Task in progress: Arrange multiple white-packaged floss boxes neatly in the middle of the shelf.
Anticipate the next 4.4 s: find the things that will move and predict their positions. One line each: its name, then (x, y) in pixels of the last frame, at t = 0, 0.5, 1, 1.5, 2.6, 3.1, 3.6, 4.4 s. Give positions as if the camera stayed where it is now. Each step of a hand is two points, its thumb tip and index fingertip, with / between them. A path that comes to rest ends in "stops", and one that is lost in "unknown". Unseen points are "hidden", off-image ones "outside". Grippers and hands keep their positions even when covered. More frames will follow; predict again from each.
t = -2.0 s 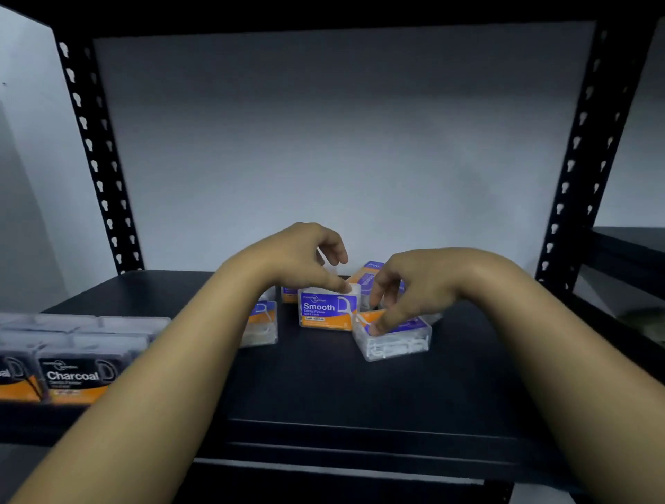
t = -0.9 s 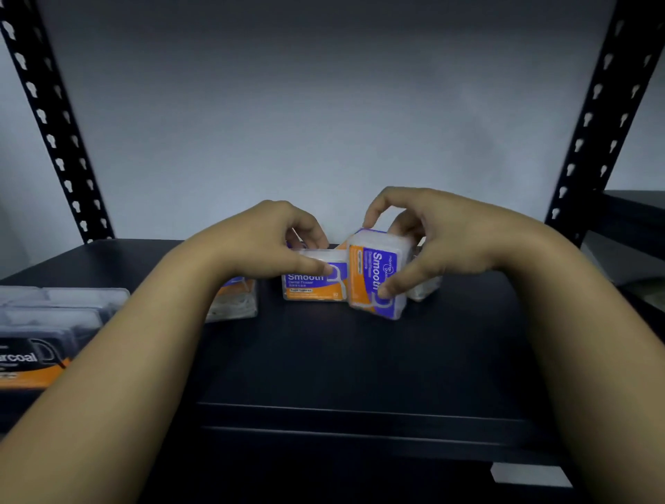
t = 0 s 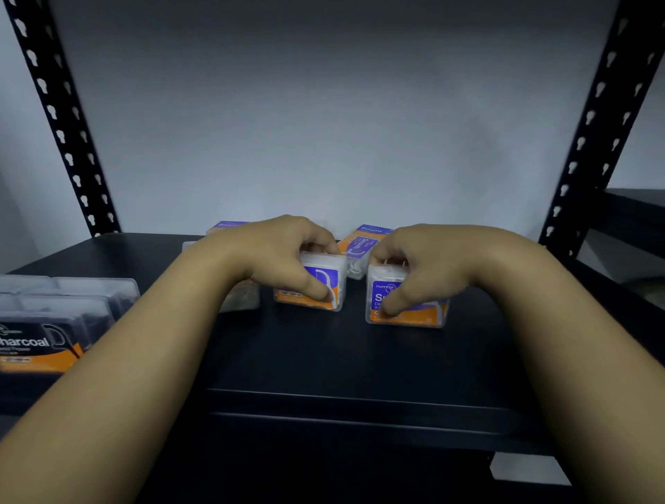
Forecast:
purple Smooth floss box: (311, 283) (304, 293) (278, 273) (192, 315) (193, 326) stops
purple Smooth floss box: (406, 297) (416, 299) (398, 300) (316, 325) (288, 330) stops
blue Round floss box: (239, 295) (239, 295) (239, 295) (239, 295) (239, 295) (239, 295) (239, 295) (266, 273)
left hand: (326, 293)/(339, 265) (315, 321)/(336, 298) (294, 297)/(314, 279) (210, 345)/(237, 323) (208, 337)/(228, 315) (195, 234)/(218, 224) (187, 282)/(227, 238) (252, 268)/(277, 225)
right hand: (377, 312)/(379, 286) (381, 326)/(370, 283) (364, 330)/(371, 295) (279, 355)/(283, 317) (239, 354)/(254, 319) (235, 304)/(265, 269) (279, 220)/(291, 208) (334, 252)/(354, 228)

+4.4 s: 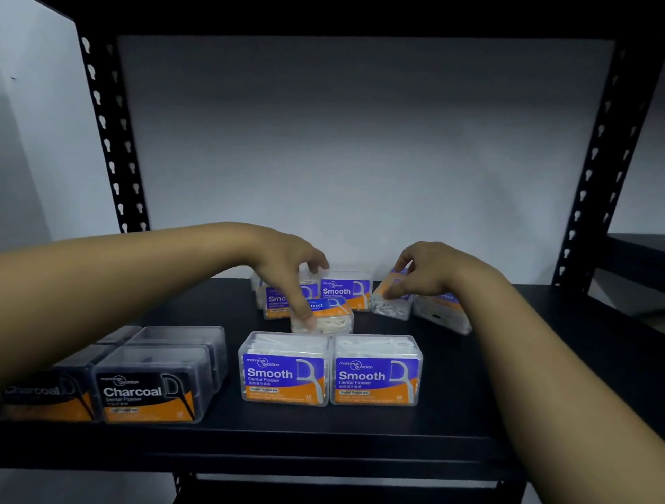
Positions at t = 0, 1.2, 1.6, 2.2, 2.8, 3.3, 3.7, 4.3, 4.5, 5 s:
purple Smooth floss box: (345, 291) (349, 292) (348, 291) (342, 266) (335, 258) (330, 258) (333, 293) (378, 318) (379, 322) (385, 329)
purple Smooth floss box: (393, 296) (391, 297) (393, 284) (390, 251) (398, 239) (401, 243) (424, 294) (463, 359) (463, 361) (455, 363)
left hand: (316, 312)/(327, 270) (346, 296)/(356, 267) (347, 294)/(354, 267) (352, 269)/(355, 247) (346, 262)/(355, 244) (350, 266)/(357, 241) (353, 307)/(359, 287) (400, 330)/(408, 311) (400, 320)/(400, 300) (332, 383)/(354, 328)
right hand: (384, 295)/(396, 272) (362, 302)/(397, 289) (377, 320)/(395, 274) (382, 288)/(388, 231) (382, 235)/(393, 206) (386, 245)/(376, 216) (415, 306)/(389, 278) (453, 385)/(434, 364) (452, 387)/(438, 358) (445, 391)/(429, 358)

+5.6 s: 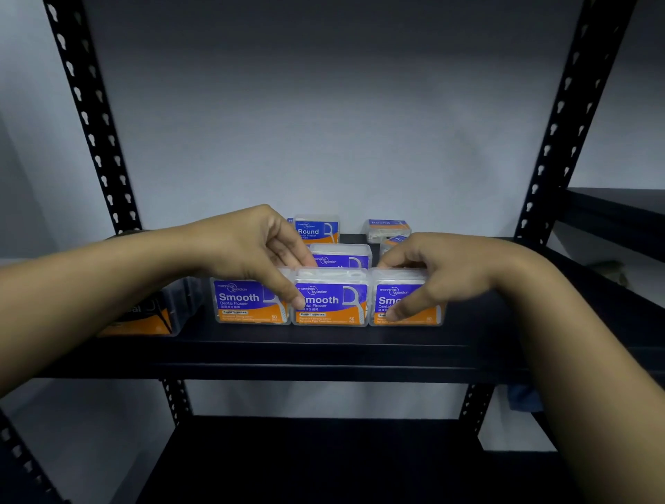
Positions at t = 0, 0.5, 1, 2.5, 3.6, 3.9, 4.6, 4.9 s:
purple Smooth floss box: (339, 260) (339, 260) (340, 261) (255, 261) stops
purple Smooth floss box: (258, 244) (258, 244) (258, 244) (262, 237) (344, 242) (337, 243) stops
blue Round floss box: (393, 245) (393, 245) (393, 245) (402, 245) (429, 242) stops
left hand: (299, 306)/(311, 274) (333, 232)/(330, 220) (351, 258)/(355, 245) (273, 246)/(265, 225) (345, 243)/(342, 223) (339, 244)/(339, 226) stops
right hand: (385, 315)/(376, 293) (382, 287)/(367, 262) (372, 246)/(371, 240) (393, 262)/(406, 237) (427, 245)/(419, 217) (401, 215)/(403, 206) (387, 229)/(382, 222) (395, 246)/(388, 221)

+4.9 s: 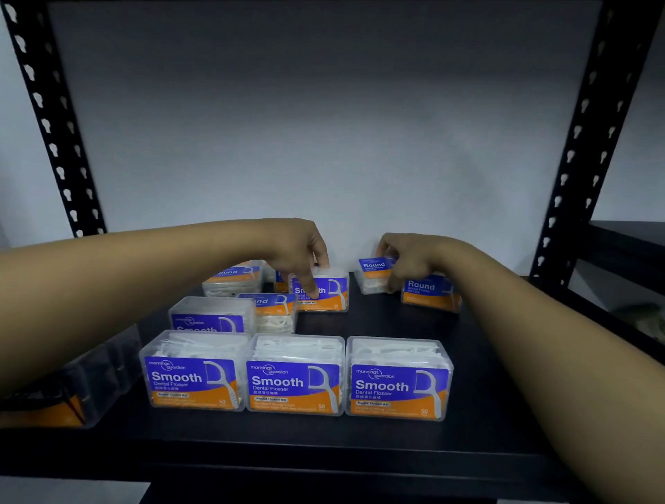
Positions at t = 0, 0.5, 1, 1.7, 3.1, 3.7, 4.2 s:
purple Smooth floss box: (319, 291) (319, 290) (312, 290) (313, 289) (331, 291) (348, 296) (351, 297)
purple Smooth floss box: hidden hidden (234, 262) (234, 262) (201, 265) (204, 270) (210, 229)
blue Round floss box: (377, 274) (375, 278) (362, 282) stops
left hand: (320, 293)/(324, 273) (320, 292)/(326, 274) (237, 255)/(226, 269) (224, 247)/(226, 244) (199, 281)/(209, 250) (202, 284)/(219, 253) (221, 249)/(251, 223)
right hand: (390, 289)/(383, 259) (379, 293)/(372, 255) (317, 276)/(314, 251) (323, 285)/(313, 262) (326, 285)/(299, 260) (334, 315)/(314, 271) (338, 316)/(319, 275)

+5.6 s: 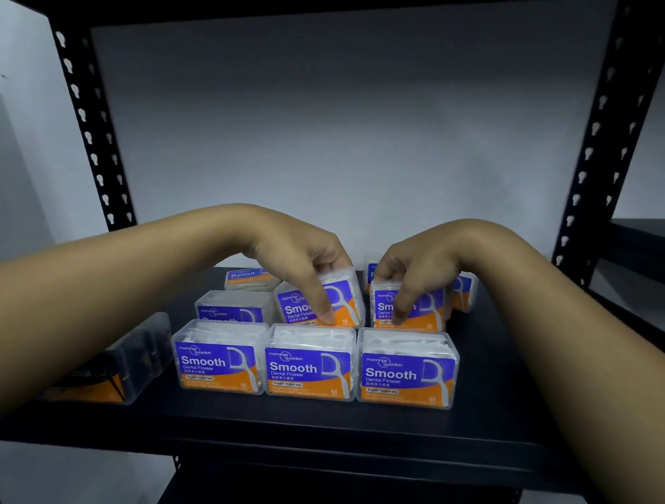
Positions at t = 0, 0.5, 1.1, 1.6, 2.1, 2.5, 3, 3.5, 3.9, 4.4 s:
purple Smooth floss box: (407, 308) (398, 310) (382, 311) (384, 315) (406, 319) (406, 318) hidden hidden hidden hidden
purple Smooth floss box: (320, 303) (307, 311) (306, 325) stops
left hand: (329, 310)/(345, 306) (315, 319)/(330, 308) (254, 318)/(278, 306) (262, 315)/(283, 297) (297, 295)/(300, 301) (306, 280)/(302, 297) (301, 295)/(292, 315) (293, 286)/(290, 304) (300, 295)/(283, 323) (297, 304)/(284, 321)
right hand: (396, 320)/(385, 307) (386, 325)/(374, 310) (361, 325)/(349, 309) (330, 309)/(333, 313) (352, 312)/(353, 316) (345, 300)/(353, 318) (336, 308)/(333, 314) (341, 303)/(340, 302) (290, 342)/(326, 332) (279, 349)/(315, 332)

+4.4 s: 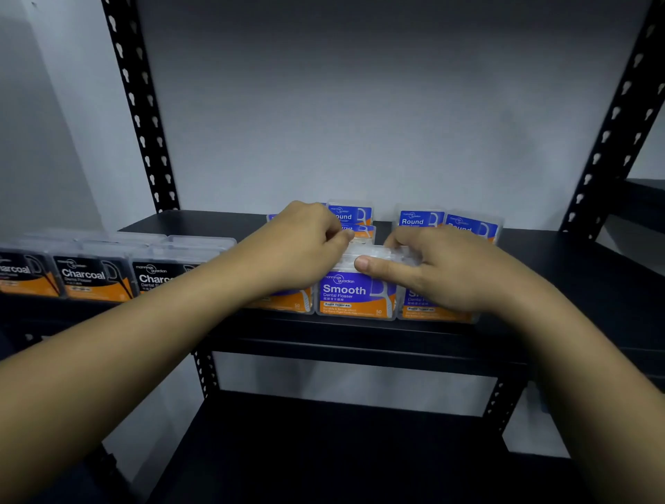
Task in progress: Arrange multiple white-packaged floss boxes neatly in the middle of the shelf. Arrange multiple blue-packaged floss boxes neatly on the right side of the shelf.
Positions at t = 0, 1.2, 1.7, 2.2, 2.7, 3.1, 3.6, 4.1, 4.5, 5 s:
blue Round floss box: (472, 230) (472, 230) (472, 230) (472, 230) (472, 230) (472, 230) (472, 230) (473, 226) (471, 232) (480, 205)
blue Round floss box: (359, 235) (359, 235) (359, 235) (359, 235) (359, 235) (359, 235) (359, 235) (348, 237) (351, 232) (374, 188)
left hand: (356, 232)/(340, 249) (357, 231)/(349, 247) (352, 237)/(348, 251) (353, 237)/(349, 249) (352, 237)/(349, 250) (355, 230)/(353, 240) (361, 208)/(361, 198) (360, 249)/(377, 225) (362, 252)/(373, 231) (405, 213)/(403, 184)
right hand: (362, 256)/(373, 255) (368, 263)/(387, 268) (366, 261)/(378, 266) (367, 261)/(377, 262) (367, 262)/(379, 265) (398, 200)/(394, 221) (417, 194)/(434, 187) (445, 239)/(459, 210) (449, 248)/(452, 222) (457, 241)/(449, 216)

